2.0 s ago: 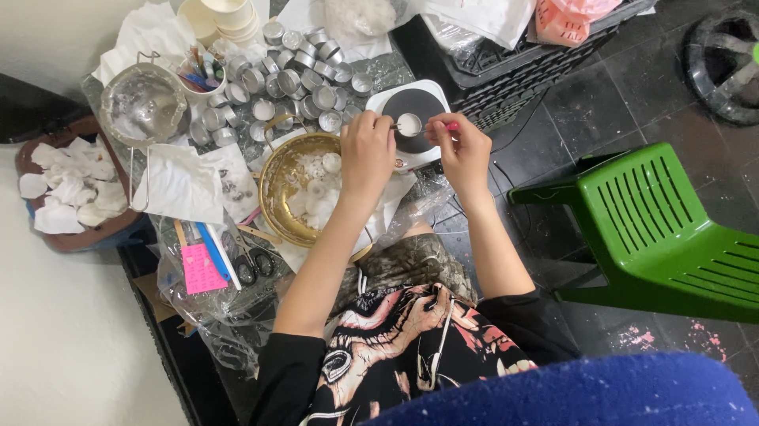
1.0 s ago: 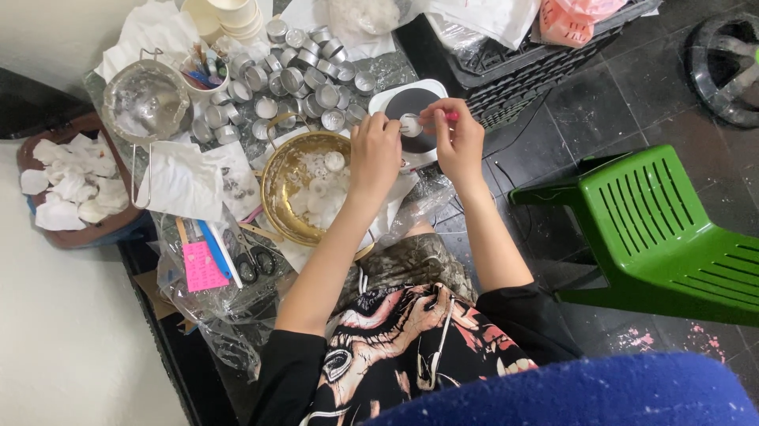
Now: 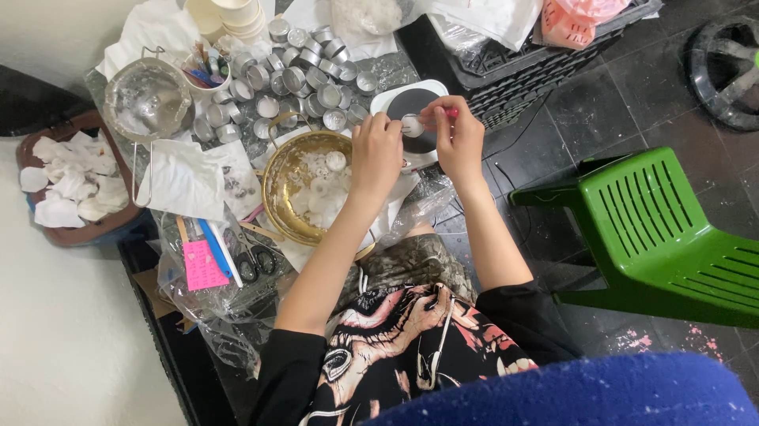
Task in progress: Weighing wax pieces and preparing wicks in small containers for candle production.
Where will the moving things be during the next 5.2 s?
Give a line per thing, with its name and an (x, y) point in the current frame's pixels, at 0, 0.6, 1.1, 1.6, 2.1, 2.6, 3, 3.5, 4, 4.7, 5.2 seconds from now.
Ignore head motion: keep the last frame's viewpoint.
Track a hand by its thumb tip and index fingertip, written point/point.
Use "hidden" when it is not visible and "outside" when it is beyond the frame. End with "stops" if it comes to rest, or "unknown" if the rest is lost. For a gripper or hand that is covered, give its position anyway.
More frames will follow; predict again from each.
pink-handled metal pick: (448, 114) (453, 120) (456, 125) (459, 128) (457, 125) (458, 129) (458, 131) (454, 122) (453, 122) (456, 126) (456, 131)
right hand: (437, 107)/(432, 106) (445, 112)/(440, 113) (448, 116)/(443, 115) (453, 119)/(447, 119) (448, 116)/(442, 115) (450, 120)/(445, 119) (449, 122)/(445, 121) (446, 112)/(441, 112) (444, 115)/(440, 116) (449, 118)/(444, 121) (448, 123)/(444, 124)

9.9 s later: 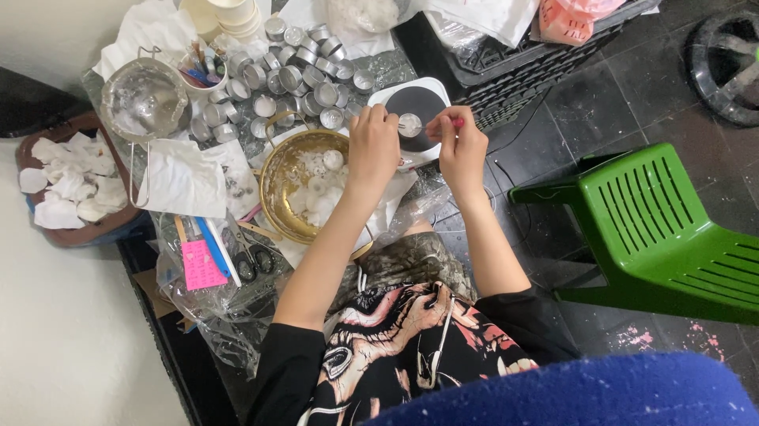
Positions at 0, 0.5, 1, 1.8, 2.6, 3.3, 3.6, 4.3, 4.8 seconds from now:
right hand: (445, 115)/(440, 118) (445, 118)/(441, 120) (441, 123)/(435, 125) (441, 119)/(436, 121) (461, 114)/(455, 112) (444, 111)/(443, 110) (440, 115)/(439, 115) (442, 117)/(441, 116) (457, 116)/(453, 116)

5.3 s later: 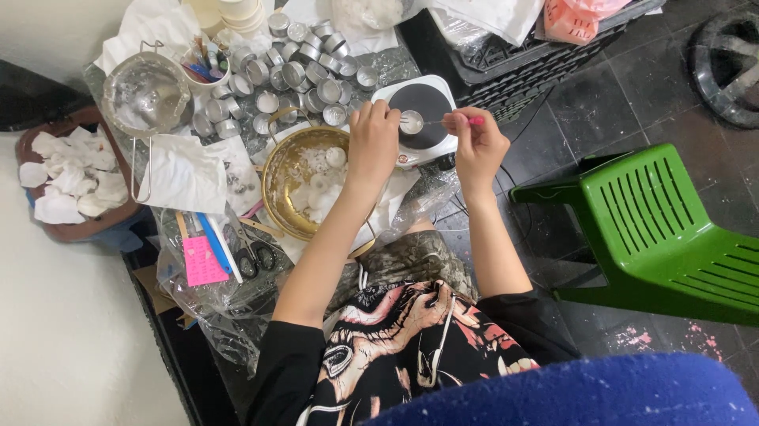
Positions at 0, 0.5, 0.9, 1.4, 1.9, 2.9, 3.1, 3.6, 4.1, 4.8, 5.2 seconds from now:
pink-handled metal pick: (465, 121) (456, 119) (451, 119) (450, 118) (450, 124) (446, 114) (449, 117) (448, 117) (466, 118) (458, 151) (362, 194)
metal tweezers: (404, 118) (405, 119) (408, 119) (405, 121) (402, 124) (404, 124) (405, 124) (403, 116) (390, 123) (366, 147) (324, 179)
left hand: (391, 124)/(397, 122) (393, 123)/(398, 119) (396, 124)/(400, 116) (391, 128)/(399, 116) (392, 127)/(394, 125) (392, 127)/(395, 124) (392, 128)/(396, 125) (396, 122)/(398, 111) (385, 131)/(386, 123) (364, 157)/(364, 146) (323, 190)/(323, 181)
right hand: (459, 112)/(455, 114) (444, 112)/(444, 111) (438, 115)/(438, 114) (436, 115)/(436, 115) (436, 118)/(436, 119) (435, 106)/(436, 109) (437, 109)/(438, 113) (437, 109)/(437, 112) (458, 110)/(454, 110) (449, 142)/(443, 137) (359, 200)/(357, 196)

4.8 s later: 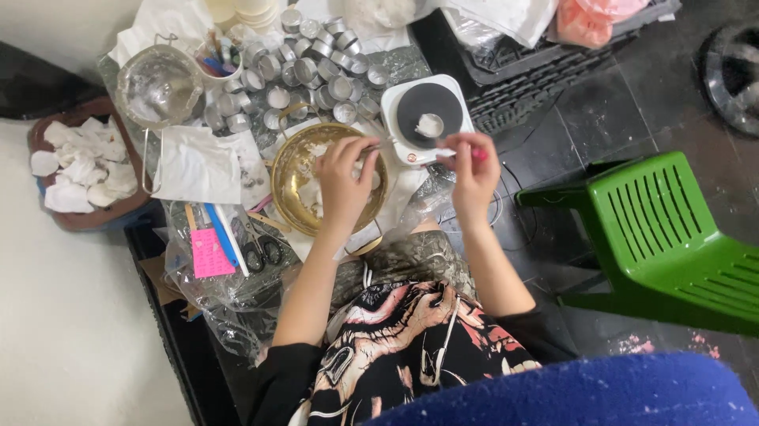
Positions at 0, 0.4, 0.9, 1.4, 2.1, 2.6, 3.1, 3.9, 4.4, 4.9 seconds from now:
pink-handled metal pick: (470, 153) (372, 191) (395, 187) (436, 163) (472, 153) (474, 124) (485, 127) (480, 127) (473, 120) (471, 117)
metal tweezers: (378, 144) (336, 175) (325, 180) (344, 179) (346, 183) (351, 183) stops
left hand: (376, 154)/(377, 143) (334, 185)/(335, 176) (325, 190)/(320, 181) (343, 188)/(338, 181) (346, 191)/(342, 182) (348, 193)/(344, 184) (348, 192)/(344, 185) (354, 192)/(352, 186) stops
right hand: (462, 143)/(456, 138) (369, 197)/(368, 192) (386, 182)/(380, 177) (429, 159)/(428, 151) (467, 145)/(466, 135) (477, 116)/(477, 109) (487, 119)/(486, 112) (473, 122)/(473, 117) (466, 116)/(465, 112) (462, 113)/(462, 110)

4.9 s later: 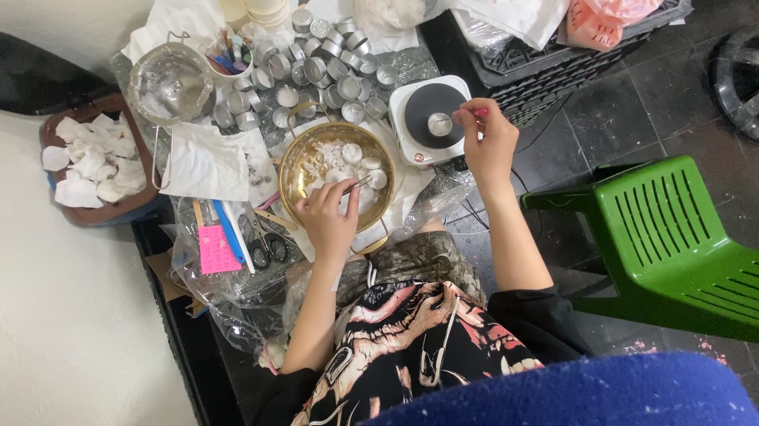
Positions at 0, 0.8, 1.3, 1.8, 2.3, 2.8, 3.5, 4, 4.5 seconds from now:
pink-handled metal pick: (473, 114) (492, 126) (506, 149) (516, 143) (475, 124) (396, 158) (499, 113) (498, 106) (490, 106)
metal tweezers: (357, 183) (358, 183) (344, 190) (345, 189) (339, 193) (336, 188) (394, 158) (445, 120) (443, 120)
small metal tealight cup with white wax: (440, 124) (440, 124) (440, 124) (440, 124) (440, 124) (440, 124) (440, 124) (457, 113) (452, 114)
left hand: (357, 190)/(354, 182) (358, 188)/(355, 182) (343, 198)/(338, 192) (343, 195)/(339, 190) (341, 200)/(337, 193) (332, 196)/(330, 187) (391, 167)/(388, 156) (441, 126)/(439, 125) (434, 126)/(434, 126)
right hand: (464, 109)/(464, 106) (491, 122)/(493, 112) (509, 144)/(510, 137) (521, 139)/(520, 132) (473, 119)/(472, 112) (389, 161)/(385, 151) (491, 108)/(490, 105) (488, 102)/(487, 98) (481, 101)/(480, 100)

